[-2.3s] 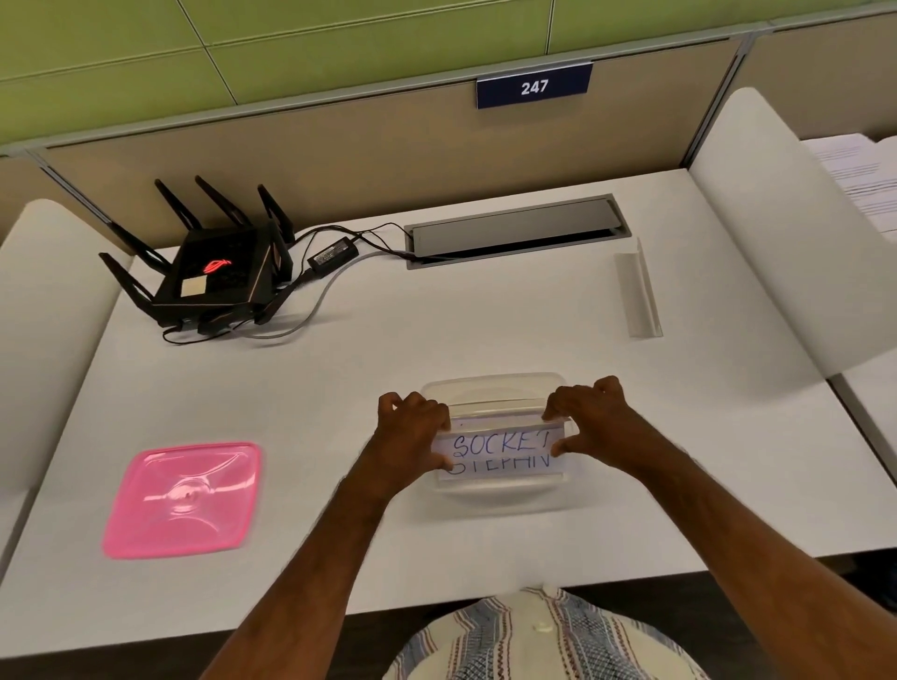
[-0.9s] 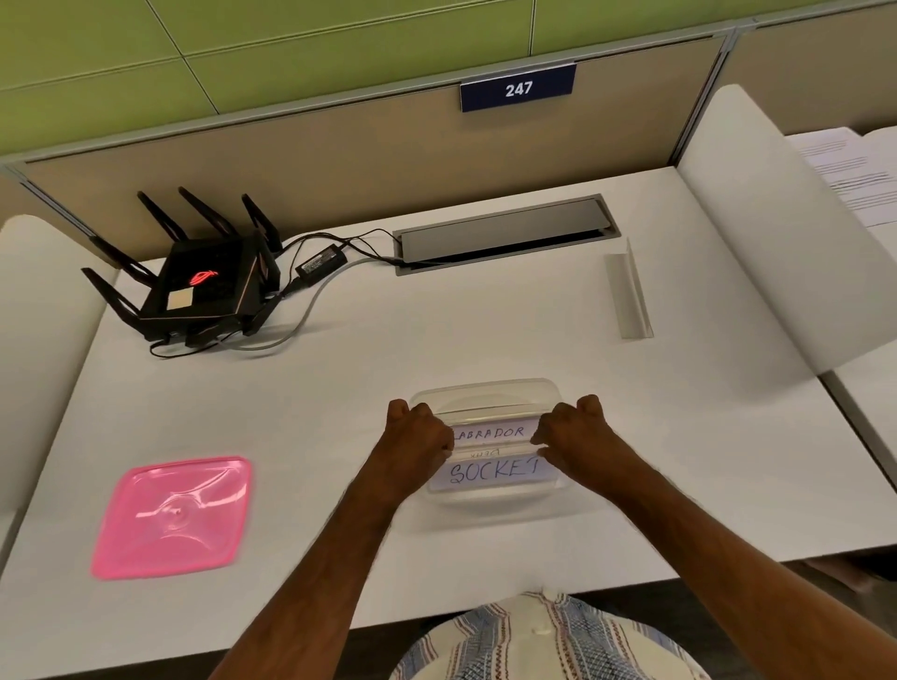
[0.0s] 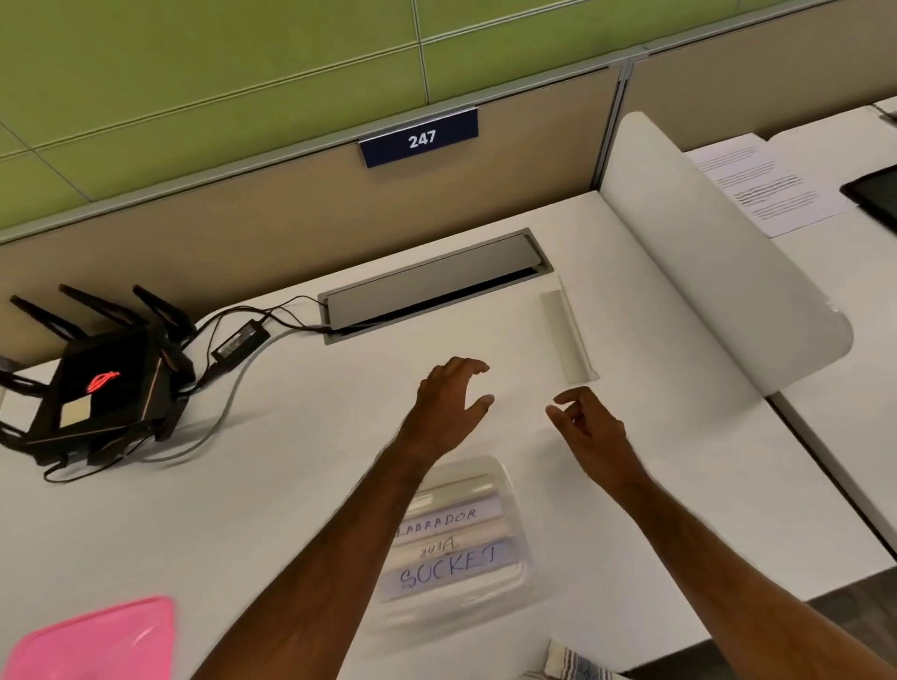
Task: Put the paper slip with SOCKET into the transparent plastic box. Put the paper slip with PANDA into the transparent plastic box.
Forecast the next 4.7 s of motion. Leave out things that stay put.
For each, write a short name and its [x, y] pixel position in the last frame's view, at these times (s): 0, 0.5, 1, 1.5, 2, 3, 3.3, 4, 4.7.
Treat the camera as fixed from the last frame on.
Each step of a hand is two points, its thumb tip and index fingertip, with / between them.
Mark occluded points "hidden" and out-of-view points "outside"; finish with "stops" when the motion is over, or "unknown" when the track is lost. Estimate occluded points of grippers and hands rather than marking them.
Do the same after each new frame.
paper slip marked PANDA: [569, 331] [569, 331] [569, 331] [567, 335] [574, 325] [501, 366] [470, 396] [423, 455] [428, 476]
left hand: [489, 396]/[485, 370] [544, 306]/[532, 288] [565, 272]/[547, 264] [565, 285]/[557, 287] [555, 287]/[549, 283] [461, 347]/[438, 312] [418, 396]/[406, 350] [373, 504]/[348, 455] [381, 535]/[347, 482]
right hand: [551, 410]/[556, 408] [595, 360]/[604, 362] [591, 351]/[595, 354] [585, 355]/[589, 357] [579, 356]/[595, 349] [536, 418]/[541, 380] [518, 436]/[511, 394] [480, 477]/[482, 428] [485, 497]/[485, 446]

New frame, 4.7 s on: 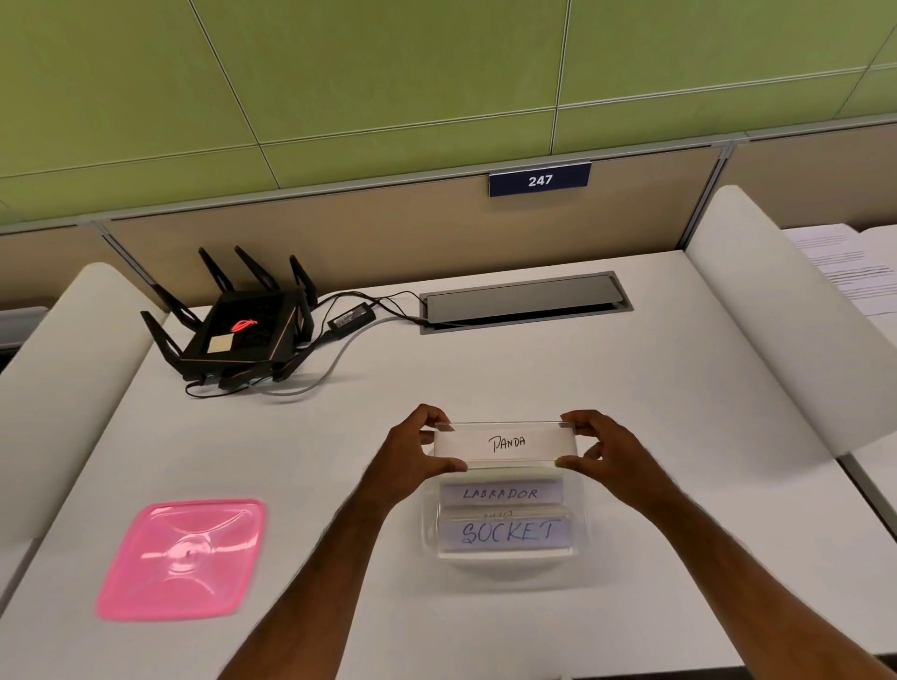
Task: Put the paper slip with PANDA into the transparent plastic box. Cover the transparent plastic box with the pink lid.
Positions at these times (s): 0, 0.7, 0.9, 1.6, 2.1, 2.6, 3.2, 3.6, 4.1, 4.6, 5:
paper slip marked PANDA: [506, 443] [502, 481] [503, 494] [504, 529] stops
left hand: [469, 469]/[445, 425] [459, 508]/[453, 465] [459, 522]/[452, 478] [461, 540]/[454, 505] [454, 518]/[451, 504] [463, 519]/[456, 494] [373, 469]/[364, 446] [303, 483]/[286, 460] [214, 506]/[188, 493] [154, 536]/[115, 538] [156, 541]/[115, 549]
right hand: [558, 464]/[564, 423] [555, 501]/[549, 460] [554, 513]/[547, 474] [550, 529]/[548, 507] [564, 545]/[556, 523] [533, 502]/[530, 496] [448, 445]/[450, 421] [373, 442]/[383, 416] [294, 474]/[310, 448] [257, 523]/[278, 508] [230, 533]/[244, 535]

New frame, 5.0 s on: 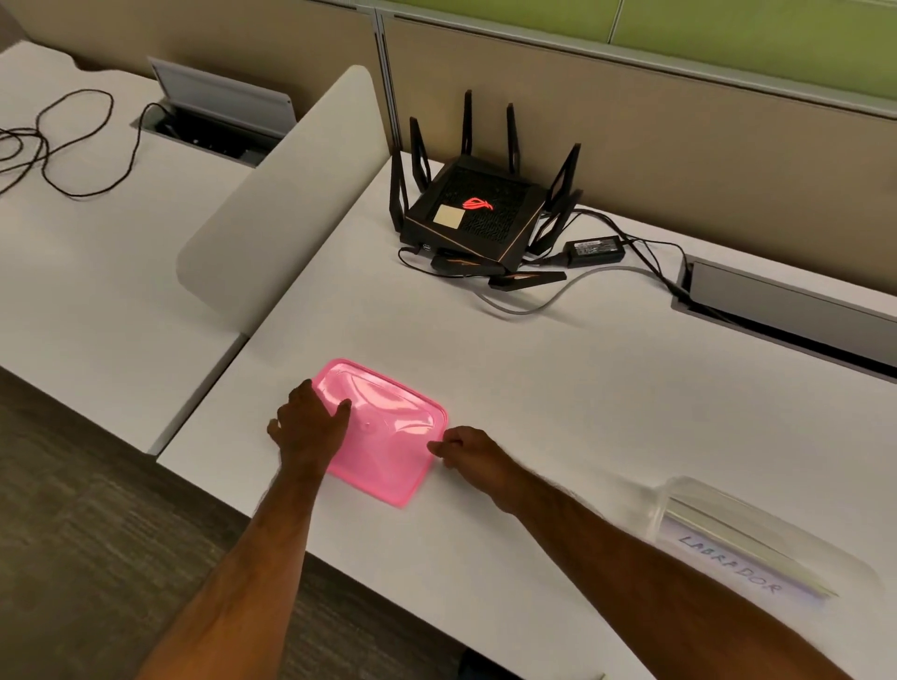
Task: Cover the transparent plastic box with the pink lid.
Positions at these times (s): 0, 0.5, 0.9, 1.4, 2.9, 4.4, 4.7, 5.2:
pink plastic lid: [370, 430] [413, 417] [477, 389] [593, 359] [844, 481] [785, 600] [774, 589] [768, 593]
left hand: [349, 403]/[311, 388] [368, 392]/[333, 382] [432, 359]/[401, 351] [545, 317]/[506, 309] [717, 418]/[725, 389] [686, 503]/[691, 495] [676, 499]/[677, 482] [680, 507]/[683, 487]
right hand: [431, 444]/[441, 452] [491, 421]/[486, 407] [556, 406]/[564, 380] [678, 408]/[696, 367] outside outside outside outside

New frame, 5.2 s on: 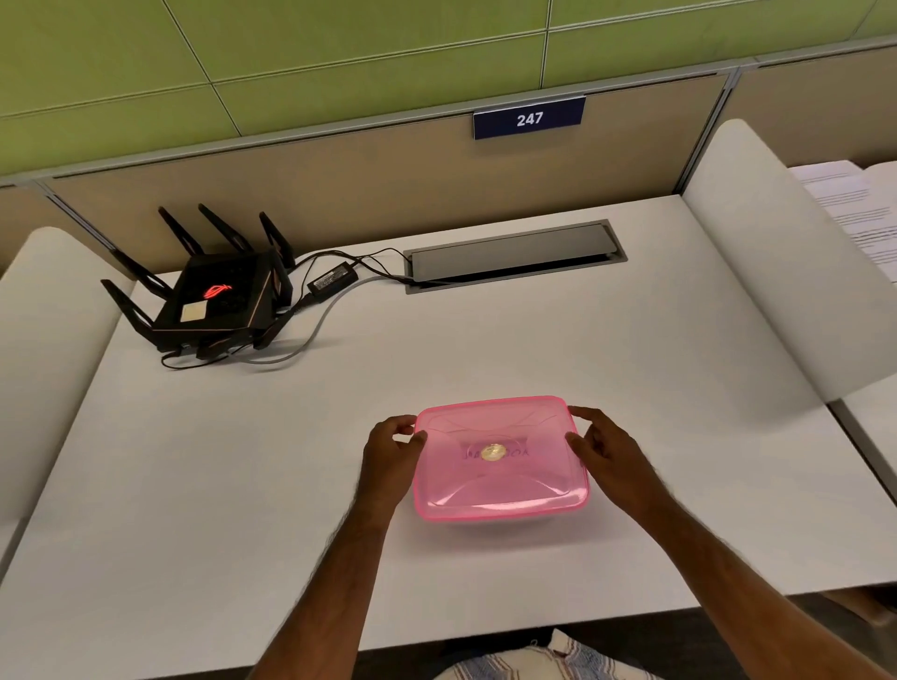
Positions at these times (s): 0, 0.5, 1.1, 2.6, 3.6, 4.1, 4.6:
pink plastic lid: [498, 457] [497, 457] [496, 458] [477, 425] stops
left hand: [420, 435]/[417, 419] [420, 434]/[418, 418] [420, 435]/[420, 420] [396, 431]/[404, 454] [415, 361]/[412, 383] [416, 374]/[402, 399] [417, 412]/[401, 431]
right hand: [570, 437]/[565, 415] [566, 431]/[576, 401] [542, 441]/[558, 394] [522, 406]/[539, 368] [529, 358]/[538, 375] [533, 352]/[540, 367] [533, 397]/[554, 408]

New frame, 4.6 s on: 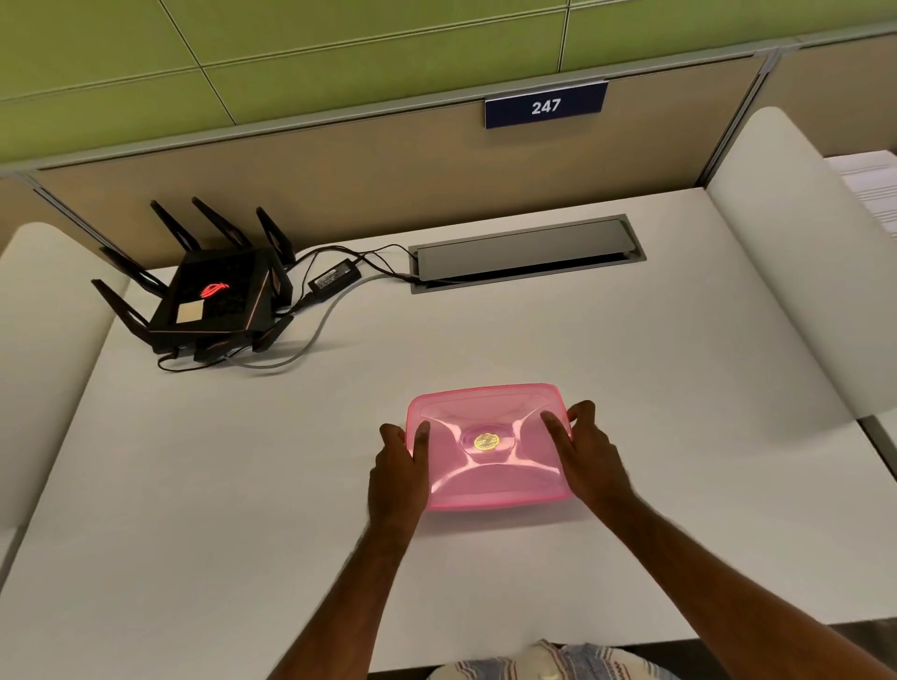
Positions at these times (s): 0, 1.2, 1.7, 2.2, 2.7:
pink plastic lid: [488, 444] [491, 445] [489, 443] [491, 385] [499, 376]
transparent plastic box: [493, 503] [495, 502] [493, 498] [496, 437] [502, 428]
left hand: [424, 428]/[406, 447] [414, 417]/[404, 439] [425, 427]/[420, 422] [435, 372]/[427, 368] [445, 363]/[438, 360]
right hand: [547, 416]/[568, 426] [556, 394]/[567, 416] [551, 419]/[551, 400] [558, 358]/[553, 345] [563, 349]/[556, 338]

